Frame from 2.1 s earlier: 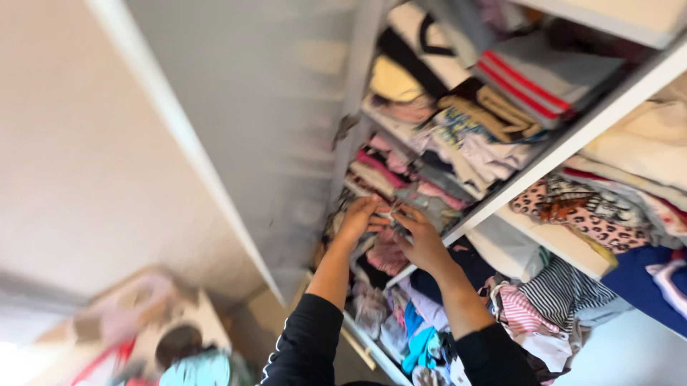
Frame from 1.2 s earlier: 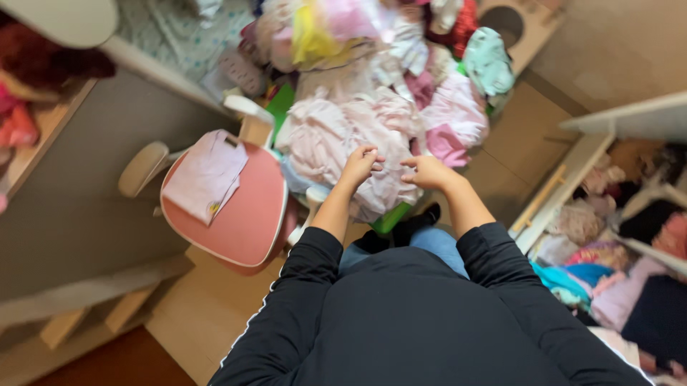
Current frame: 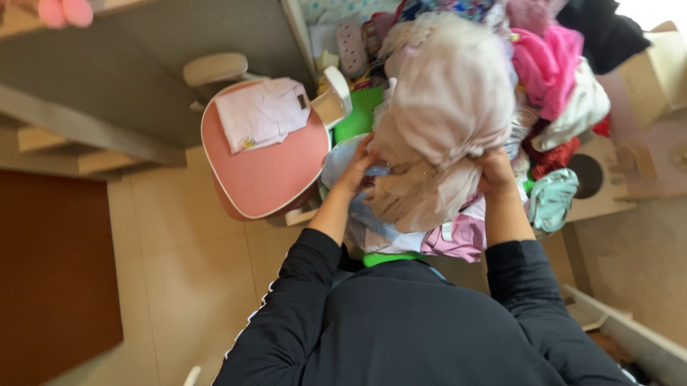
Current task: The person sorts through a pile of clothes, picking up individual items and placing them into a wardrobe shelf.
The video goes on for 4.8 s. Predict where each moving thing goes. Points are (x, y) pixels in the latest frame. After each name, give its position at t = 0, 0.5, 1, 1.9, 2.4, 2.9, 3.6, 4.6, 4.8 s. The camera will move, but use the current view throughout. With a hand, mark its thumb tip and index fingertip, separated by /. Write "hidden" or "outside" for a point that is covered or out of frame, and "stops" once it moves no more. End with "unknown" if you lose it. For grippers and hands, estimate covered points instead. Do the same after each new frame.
pale pink dress: (440, 123) (434, 183) (406, 163) (408, 162) (400, 173) (409, 172) (406, 166) (401, 137) (383, 150)
left hand: (376, 153)/(372, 140) (358, 131)/(359, 124) (410, 108)/(404, 112) (325, 47)/(326, 47) (389, 208)/(378, 182) (372, 123)/(367, 120) (355, 101)/(345, 29) (385, 95)/(381, 3) (371, 80)/outside
right hand: (465, 158)/(459, 136) (508, 192)/(513, 177) (403, 207)/(416, 167) (525, 142)/(528, 138) (416, 213)/(434, 195) (467, 161)/(478, 152) (550, 163)/(542, 140) (400, 177)/(407, 123) (381, 191)/(381, 155)

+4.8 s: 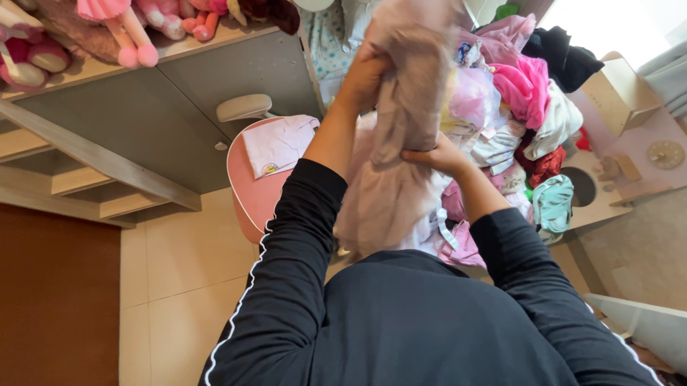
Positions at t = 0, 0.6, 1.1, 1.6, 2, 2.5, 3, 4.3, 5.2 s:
pale pink dress: (399, 134) (406, 198) (406, 177) (404, 190) (425, 175) (383, 155) (304, 145) (291, 162) (291, 162)
light blue tulle dress: hidden (351, 179) (351, 179) (351, 179) (351, 179) (351, 179) (351, 179) (392, 145) (339, 132)
left hand: (388, 73)/(370, 15) (400, 184)/(381, 144) (374, 149)/(352, 132) (369, 154)/(390, 160) (384, 171)/(401, 176) (335, 149)/(350, 157) (303, 170)/(269, 149) (391, 160)/(389, 152) (321, 161)/(339, 165)
right hand: (403, 162)/(399, 134) (431, 166)/(459, 143) (432, 154)/(448, 142) (423, 209)/(409, 184) (442, 173)/(431, 155) (393, 145)/(394, 139) (315, 176)/(327, 177) (408, 169)/(419, 149) (349, 145)/(349, 139)

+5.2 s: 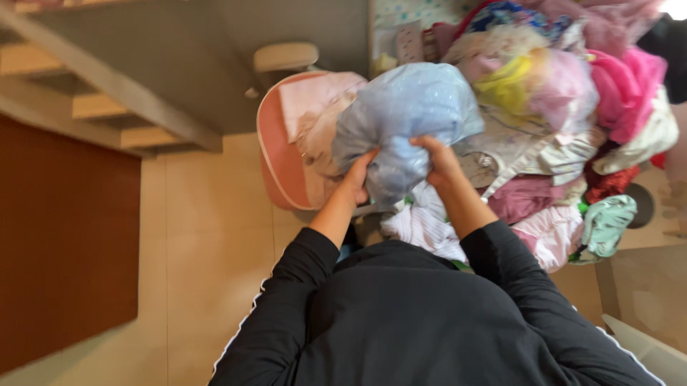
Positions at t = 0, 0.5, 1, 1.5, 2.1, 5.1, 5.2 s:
pale pink dress: (322, 145) (322, 145) (322, 145) (324, 189) hidden hidden hidden
light blue tulle dress: (406, 123) (367, 67) (347, 112) (343, 126) (553, 165) hidden hidden
left hand: (376, 149)/(393, 155) (343, 120)/(317, 92) (345, 149)/(319, 115) (303, 140)/(306, 148) (471, 159)/(497, 163) unknown
right hand: (414, 140)/(412, 130) (361, 117)/(359, 112) (370, 127)/(412, 133) (360, 136)/(362, 140) (574, 204)/(554, 196) unknown

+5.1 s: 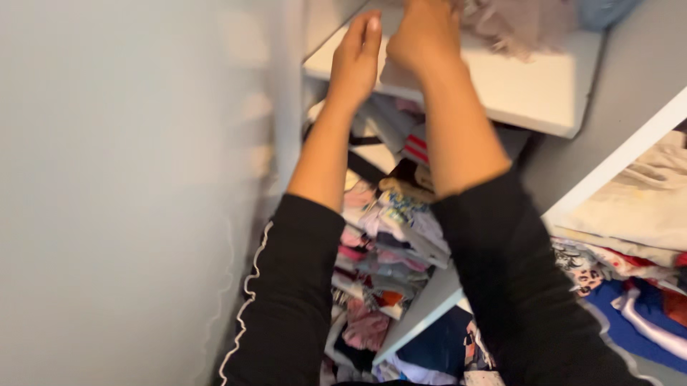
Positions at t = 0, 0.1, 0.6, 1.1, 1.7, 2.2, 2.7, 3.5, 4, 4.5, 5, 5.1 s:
left hand: (377, 25)/(378, 19) (350, 76)/(350, 61) outside outside outside outside outside unknown
right hand: (400, 34)/(407, 1) (373, 85)/(382, 35) outside outside outside outside outside outside unknown

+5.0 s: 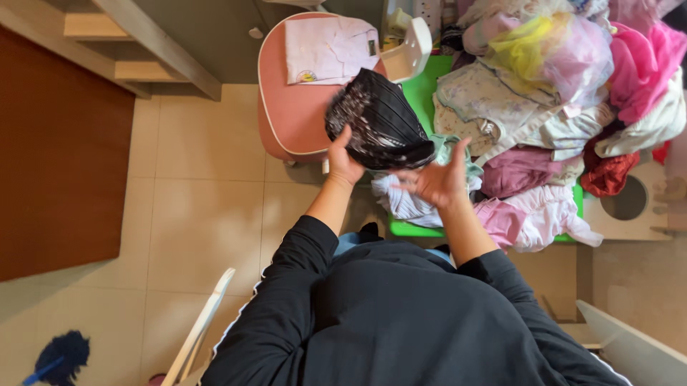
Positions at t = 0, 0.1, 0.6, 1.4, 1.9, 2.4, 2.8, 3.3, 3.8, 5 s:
mint green garment: (456, 159) (456, 159) (456, 159) (456, 159) (456, 159) (456, 159) (453, 121) (456, 107) (378, 67) (352, 113)
black patterned garment: (378, 121) (384, 124) (457, 67) (411, 176) (413, 146) (351, 101) (347, 84) stops
white ribbed top: (410, 202) (410, 202) (410, 202) (410, 202) (410, 202) (410, 202) (410, 202) (410, 202) (410, 202) (474, 154)
left hand: (346, 125)/(360, 118) (353, 137)/(365, 130) (421, 162)/(383, 98) (397, 163)/(379, 154) (364, 115)/(360, 113) (315, 125)/(317, 123) (367, 167)/(370, 167) (402, 145)/(405, 145) (351, 94)/(336, 87) (481, 133)/(492, 123)
right hand: (458, 143)/(410, 154) (446, 127)/(418, 133) (460, 83)/(465, 47) (431, 172)/(451, 158) (428, 126)/(430, 104) (356, 124)/(364, 100) (414, 183)/(436, 147) (449, 150)/(454, 136) (438, 162)/(446, 149) (478, 210)/(475, 194)

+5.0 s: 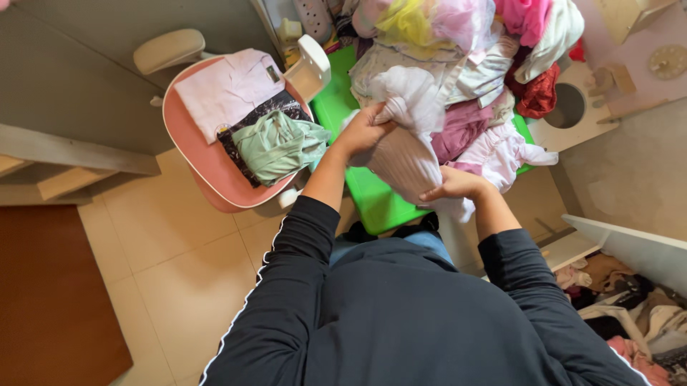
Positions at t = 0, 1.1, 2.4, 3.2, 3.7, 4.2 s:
white ribbed top: (406, 137) (466, 116) (479, 126) (472, 135) (430, 129) (441, 116)
left hand: (396, 125)/(402, 111) (438, 161)/(428, 150) (418, 126)/(426, 122) (461, 162)/(458, 128) (447, 146)/(440, 144) (422, 146)/(429, 168)
right hand: (425, 197)/(418, 181) (513, 164)/(508, 155) (537, 125)/(537, 119) (532, 143)/(530, 135) (470, 114)/(468, 118) (454, 118)/(461, 99)

